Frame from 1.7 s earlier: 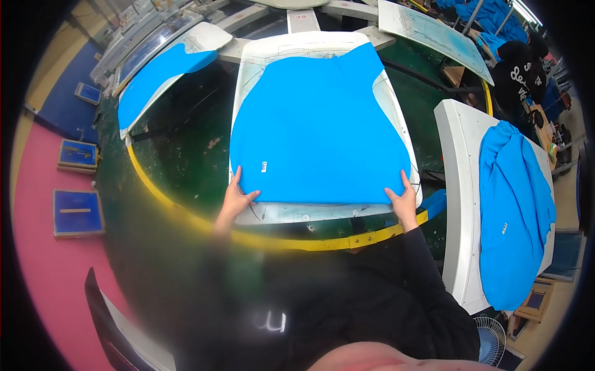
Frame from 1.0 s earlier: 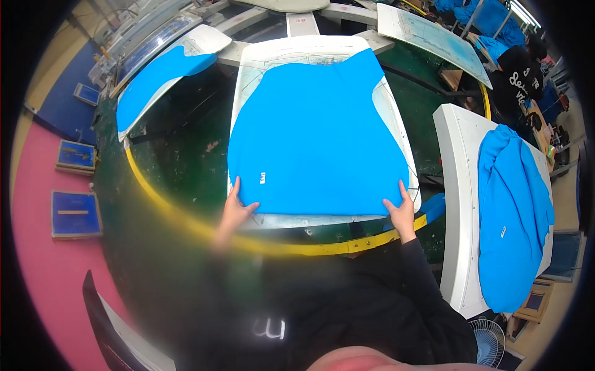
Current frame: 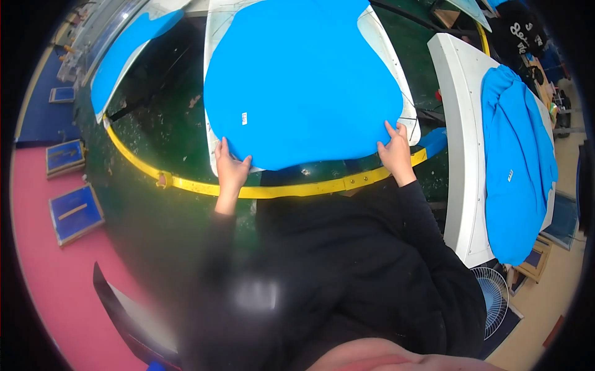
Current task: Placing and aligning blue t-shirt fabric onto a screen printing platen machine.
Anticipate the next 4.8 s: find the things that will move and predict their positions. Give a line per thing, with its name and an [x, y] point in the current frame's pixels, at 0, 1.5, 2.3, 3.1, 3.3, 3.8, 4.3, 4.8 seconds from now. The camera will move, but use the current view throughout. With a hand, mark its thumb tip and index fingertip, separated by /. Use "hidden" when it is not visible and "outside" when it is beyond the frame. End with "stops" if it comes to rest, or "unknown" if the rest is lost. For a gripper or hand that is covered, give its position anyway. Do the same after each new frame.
blue t-shirt fabric panel: [299, 85] [193, 26] stops
blue t-shirt fabric panel: [516, 162] [493, 182] [424, 208] outside outside [379, 62] [375, 72] [376, 85]
left hand: [250, 159]/[223, 137] [436, 177]/[435, 179] [397, 163]/[388, 150] unknown
right hand: [382, 143]/[388, 122] [447, 200]/[448, 195] [553, 201]/[554, 186] unknown

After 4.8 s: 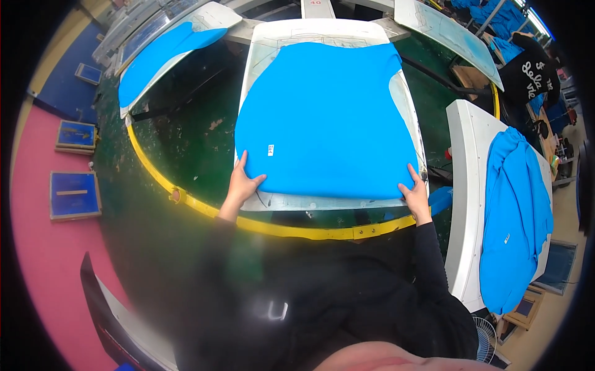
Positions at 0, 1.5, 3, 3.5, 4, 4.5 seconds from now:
blue t-shirt fabric panel: [324, 122] [319, 131] [266, 12] stops
blue t-shirt fabric panel: [514, 218] [514, 218] [514, 218] [509, 228] [505, 254] [515, 229]
left hand: [265, 177]/[245, 151] [271, 196]/[257, 175] [253, 125]/[237, 111] [312, 161]/[308, 132] [476, 243]/[467, 228] [475, 224]/[473, 217]
right hand: [399, 187]/[408, 165] [387, 196]/[395, 181] [487, 242]/[490, 238] [526, 233]/[523, 232] [454, 268]/[455, 264] [516, 257]/[523, 257]

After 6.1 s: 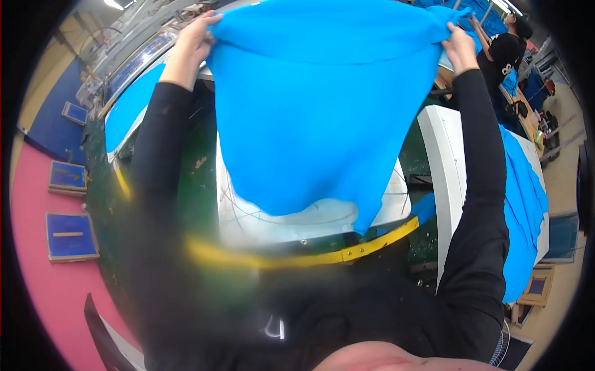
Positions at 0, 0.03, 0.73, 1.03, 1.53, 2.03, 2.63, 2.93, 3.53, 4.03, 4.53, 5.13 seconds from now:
blue t-shirt fabric panel: [321, 107] [317, 101] [310, 44] [298, 119] [291, 145] [291, 156] [290, 156] [291, 158] [290, 167] stops
blue t-shirt fabric panel: [523, 211] [523, 211] [523, 211] [523, 211] [523, 211] [523, 211] [523, 211] [523, 211] [523, 211] [523, 211] [523, 211] [515, 278]
left hand: [218, 15]/[214, 10] [223, 15]/[218, 10] [207, 49]/[198, 35] [222, 135]/[212, 117] [229, 186]/[218, 168] [229, 205]/[215, 183] [227, 211]/[213, 186] [228, 211]/[212, 187] [238, 228]/[225, 207] [250, 229]/[238, 205] [324, 260]/[334, 247] [332, 272]/[343, 257]
right hand: [452, 21]/[449, 21] [439, 16]/[437, 17] [425, 28]/[421, 22] [393, 124]/[389, 111] [369, 192]/[378, 173] [368, 211]/[377, 189] [369, 215]/[377, 193] [368, 214]/[376, 193] [359, 224]/[368, 203] [362, 240]/[371, 229] [466, 263]/[469, 262] [480, 256]/[482, 251]

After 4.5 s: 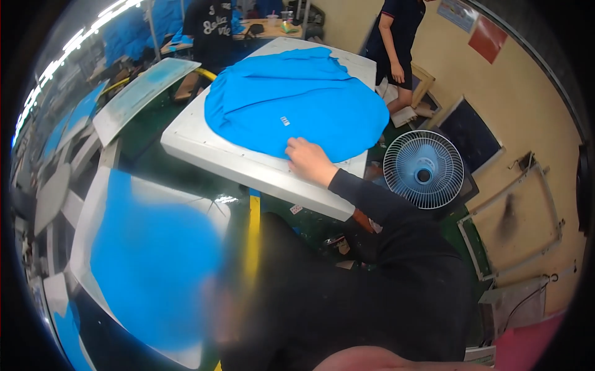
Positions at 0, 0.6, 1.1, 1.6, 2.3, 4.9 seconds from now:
blue t-shirt fabric panel: [297, 102] [299, 108] [294, 110] [295, 162] [295, 148] [113, 129]
left hand: [225, 290]/[214, 278] [236, 289]/[222, 275] [244, 286]/[231, 269] [253, 206]/[254, 198] [271, 229]/[273, 225] [47, 209]/[46, 204]
right hand: [294, 161]/[294, 157] [296, 143]/[294, 138] [304, 91]/[309, 92] [267, 258]/[267, 253] [361, 137]/[361, 135] [134, 69]/[128, 70]

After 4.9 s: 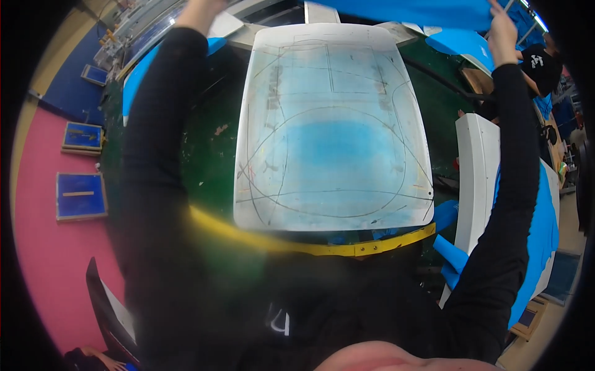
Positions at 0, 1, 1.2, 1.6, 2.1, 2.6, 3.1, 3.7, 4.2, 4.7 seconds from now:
blue t-shirt fabric panel: [409, 11] [326, 126] [330, 134] [330, 140] [328, 143] [327, 147] [324, 153] [326, 146] stops
blue t-shirt fabric panel: [537, 237] [537, 237] [537, 237] [537, 237] [537, 237] [537, 237] [537, 237] [537, 237] [496, 280] [503, 282]
left hand: outside [252, 172]/[240, 147] [255, 185]/[241, 158] [256, 196]/[239, 167] [256, 200]/[237, 169] [272, 211]/[262, 193] [266, 219]/[244, 192] [293, 116]/[284, 95] [255, 110]/[234, 101] [331, 195]/[322, 165]
right hand: [492, 9]/[484, 0] [405, 189]/[417, 173] [406, 203]/[419, 184] [401, 212]/[416, 192] [400, 215]/[414, 195] [384, 224]/[396, 207] [381, 234]/[392, 215] [414, 263]/[423, 246] [444, 262]/[452, 250] [450, 293]/[462, 281]

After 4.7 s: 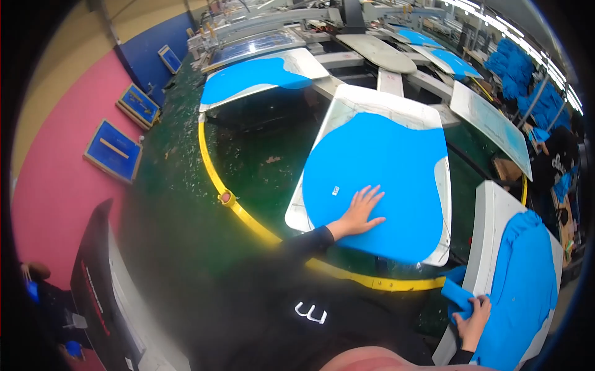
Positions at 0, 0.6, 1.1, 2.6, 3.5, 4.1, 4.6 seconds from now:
blue t-shirt fabric panel: [507, 311] [499, 322] [497, 319] [207, 254] [297, 125] [265, 268] [315, 284]
left hand: [382, 218]/[382, 193] [442, 325]/[458, 311] [477, 327]/[479, 320] [155, 119]/[130, 104] [169, 103]/[211, 88] [238, 259]/[242, 246] [292, 296]/[303, 284]
right hand: [462, 315]/[473, 302] [473, 337]/[484, 328] [486, 324]/[490, 317] [381, 221]/[382, 205] [521, 120]/[492, 95] [350, 254]/[350, 251] [355, 257]/[346, 252]

